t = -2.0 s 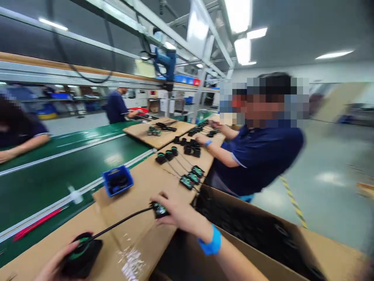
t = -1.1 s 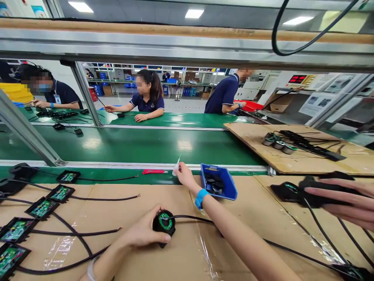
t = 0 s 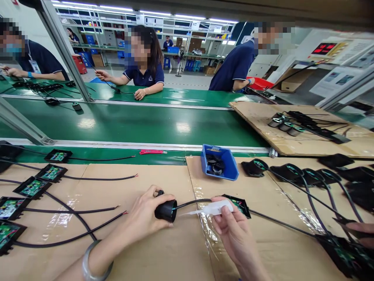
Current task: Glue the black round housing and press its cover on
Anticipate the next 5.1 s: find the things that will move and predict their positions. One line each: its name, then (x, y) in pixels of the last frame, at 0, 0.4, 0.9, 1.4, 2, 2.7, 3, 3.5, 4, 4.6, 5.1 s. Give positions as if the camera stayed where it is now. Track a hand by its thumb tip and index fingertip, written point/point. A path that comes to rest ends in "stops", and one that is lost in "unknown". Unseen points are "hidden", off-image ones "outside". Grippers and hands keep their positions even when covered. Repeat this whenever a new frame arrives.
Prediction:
black round housing with cable and circuit box: (166, 210) (166, 210) (166, 210) (166, 211) (166, 211) (167, 211) (166, 212) (166, 210) (175, 219) stops
small white glue bottle: (217, 208) (209, 211) (200, 215) (197, 216) (195, 218) (196, 222) (195, 219) (202, 222) (207, 222) (199, 222) (198, 222)
left hand: (168, 226)/(175, 201) (168, 226)/(176, 201) (166, 222)/(176, 202) (165, 221)/(176, 202) (165, 220)/(176, 201) (164, 220)/(175, 201) (165, 221)/(175, 202) (165, 221)/(175, 202) (184, 242)/(176, 209) stops
right hand: (222, 205)/(213, 200) (206, 211)/(203, 205) (194, 215)/(193, 208) (192, 218)/(189, 210) (191, 220)/(187, 211) (191, 224)/(188, 215) (190, 221)/(186, 211) (200, 224)/(196, 214) (203, 223)/(201, 213) (195, 223)/(192, 214) (193, 223)/(190, 213)

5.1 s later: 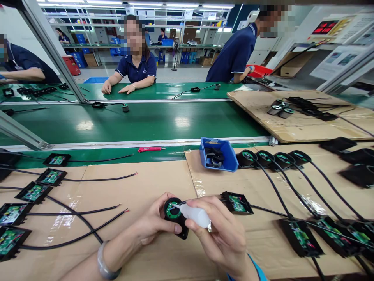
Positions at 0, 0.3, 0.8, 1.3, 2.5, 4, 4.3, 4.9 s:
black round housing with cable and circuit box: (175, 214) (174, 214) (174, 214) (175, 214) (162, 193) (165, 197) (164, 195) (165, 193)
small white glue bottle: (195, 215) (196, 222) (196, 219) (197, 215) (174, 145) stops
left hand: (184, 235)/(176, 207) (185, 235)/(176, 207) (185, 234)/(176, 207) (184, 235)/(177, 206) (166, 200)/(164, 187) (161, 194)/(168, 178) (162, 200)/(165, 190) (162, 199)/(171, 198)
right hand: (191, 217)/(187, 208) (192, 223)/(188, 213) (192, 220)/(188, 210) (193, 216)/(188, 206) (168, 141)/(171, 139) (174, 196)/(177, 181) (179, 195)/(178, 194) (189, 196)/(178, 193)

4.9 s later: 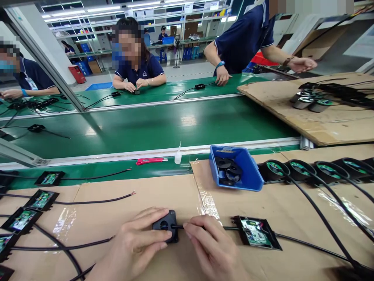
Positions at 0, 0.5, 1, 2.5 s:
black round cover: (164, 225) (165, 225) (165, 225) (161, 216)
left hand: (161, 237)/(173, 236) (165, 239)/(174, 235) (159, 236)/(172, 235) (177, 212)/(169, 217)
right hand: (197, 231)/(183, 228) (198, 231)/(183, 229) (197, 231)/(183, 227) (172, 249)/(164, 235)

